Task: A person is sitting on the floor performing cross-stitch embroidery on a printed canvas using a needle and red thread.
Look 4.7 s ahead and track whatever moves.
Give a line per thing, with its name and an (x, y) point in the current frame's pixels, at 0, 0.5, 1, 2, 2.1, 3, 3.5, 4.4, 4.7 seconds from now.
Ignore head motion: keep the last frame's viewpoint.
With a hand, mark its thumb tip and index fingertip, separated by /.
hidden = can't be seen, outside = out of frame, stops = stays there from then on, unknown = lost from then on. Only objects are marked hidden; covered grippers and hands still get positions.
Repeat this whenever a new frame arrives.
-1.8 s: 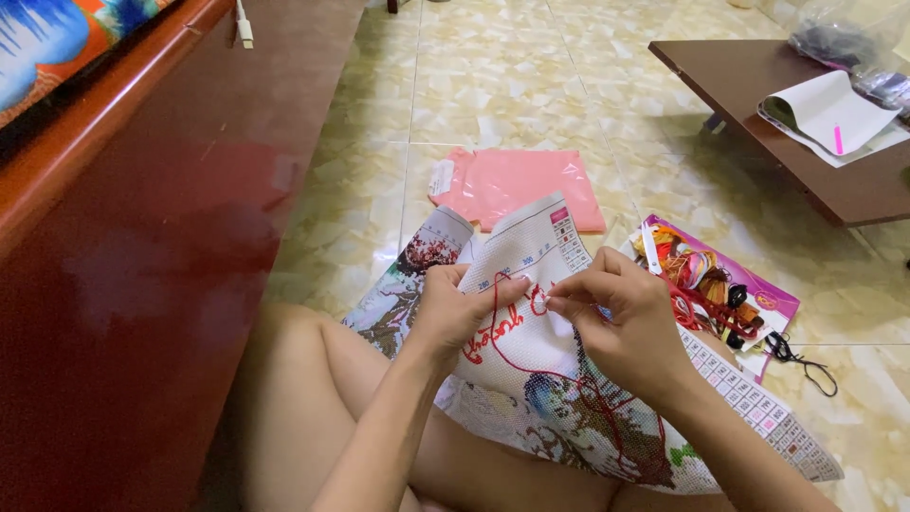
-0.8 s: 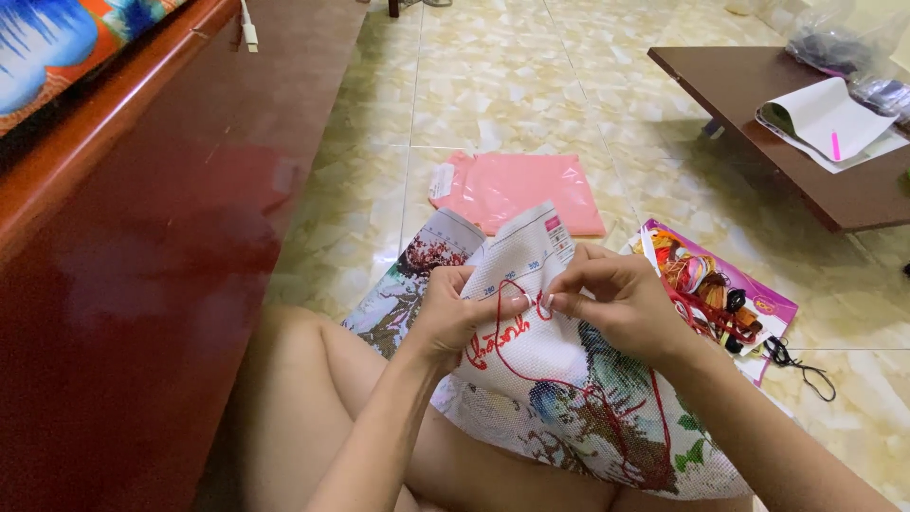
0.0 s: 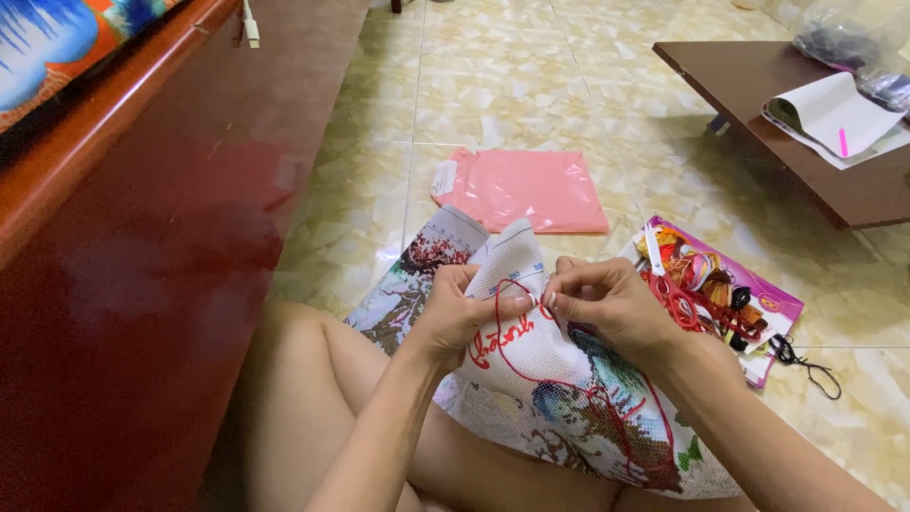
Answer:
needle with red thread: (542, 302) (542, 290) (528, 288) (527, 291) (526, 290) (518, 286) (559, 268) (516, 292) (525, 295)
left hand: (530, 307)/(515, 293) (542, 291)/(516, 291) (530, 269)/(511, 289) (538, 278)/(513, 291) (538, 278)/(513, 291) (524, 270)/(512, 287) (531, 275)/(508, 280) (505, 284)/(495, 287) (482, 274)/(482, 274)
right hand: (543, 302)/(537, 296) (539, 305)/(540, 290) (542, 288)/(543, 300) (535, 291)/(543, 299) (533, 294)/(543, 299) (523, 300)/(529, 291) (580, 266)/(574, 270) (520, 288)/(519, 306) (643, 337)/(611, 293)

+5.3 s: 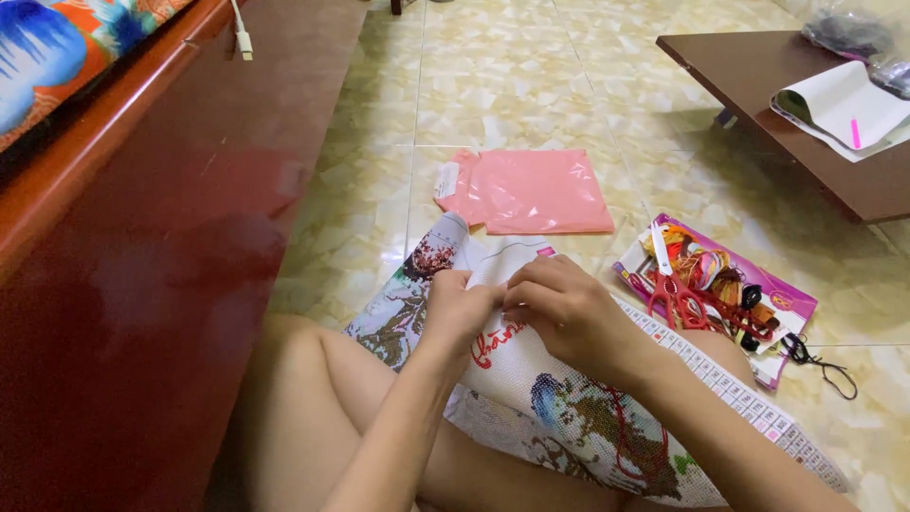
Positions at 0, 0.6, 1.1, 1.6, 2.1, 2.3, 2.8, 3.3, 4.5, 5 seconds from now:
printed cross-stitch canvas: (547, 378) (550, 325) (531, 296) (549, 311) (560, 357) (576, 358) (563, 368) stops
needle with red thread: (505, 303) (805, 310) (855, 310) (644, 266) (582, 280) (670, 212) (547, 298) stops
left hand: (512, 295)/(505, 293) (424, 259)/(423, 260) (404, 249)/(394, 256) (448, 258)/(453, 253) (503, 273)/(500, 271) (523, 286)/(509, 279) (527, 288)/(510, 286) stops
right hand: (507, 301)/(509, 311) (837, 274)/(854, 255) (876, 257)/(903, 252) (655, 267)/(638, 263) (588, 287)/(586, 292) (661, 227)/(663, 220) (554, 298)/(548, 299) (559, 291)/(547, 299) stops

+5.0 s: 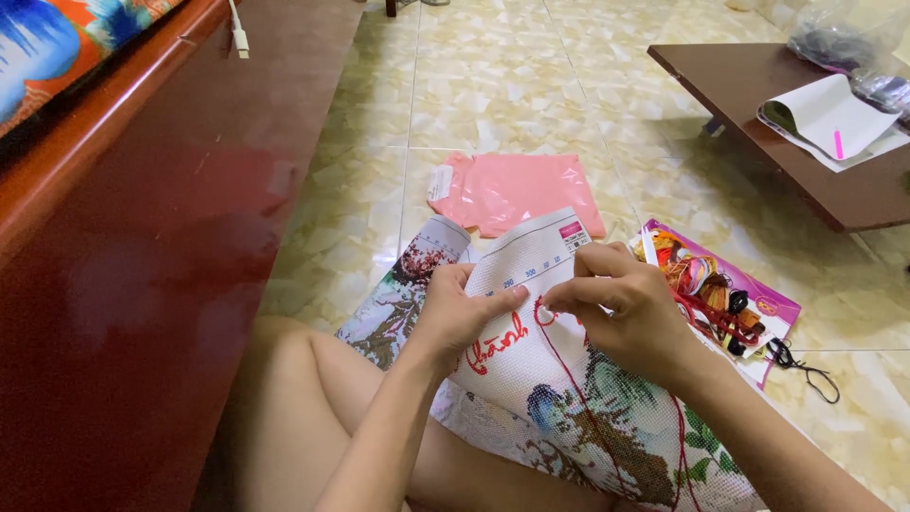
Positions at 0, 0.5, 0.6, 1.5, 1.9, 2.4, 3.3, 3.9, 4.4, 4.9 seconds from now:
printed cross-stitch canvas: (557, 370) (558, 370) (558, 370) (554, 383) (540, 385) (553, 379) (554, 378) (552, 378) (557, 381) (563, 383)
needle with red thread: (546, 303) (546, 302) (546, 302) (537, 316) (530, 318) (557, 312) (553, 307) stops
left hand: (525, 293)/(509, 285) (525, 293)/(509, 284) (525, 293)/(509, 284) (530, 301)/(510, 292) (524, 299)/(503, 292) (537, 292)/(514, 284) (528, 288)/(506, 279) (529, 290)/(507, 280) (540, 297)/(519, 285) (532, 338)/(527, 305)
right hand: (555, 291)/(543, 306) (559, 289)/(545, 304) (559, 290)/(545, 305) (541, 299)/(543, 324) (557, 305)/(534, 326) (561, 303)/(559, 314) (562, 302)/(559, 314) (551, 311)/(547, 323) (553, 306)/(556, 323) (555, 307)/(557, 319)

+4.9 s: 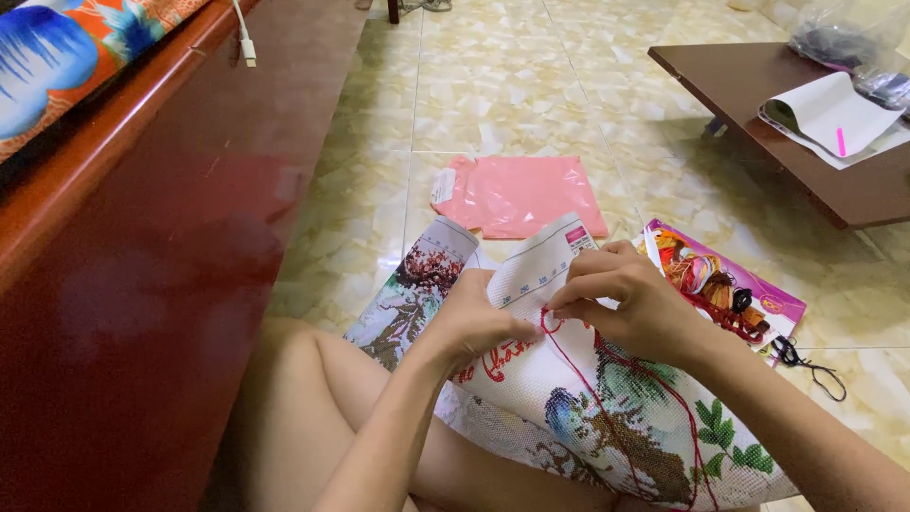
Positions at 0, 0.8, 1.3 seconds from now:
needle with red thread: (547, 309) (557, 310) (562, 319)
left hand: (534, 337)/(529, 305) (556, 312)/(534, 303) (563, 327)/(543, 314)
right hand: (557, 305)/(559, 317) (559, 317)/(559, 319) (566, 323)/(565, 330)

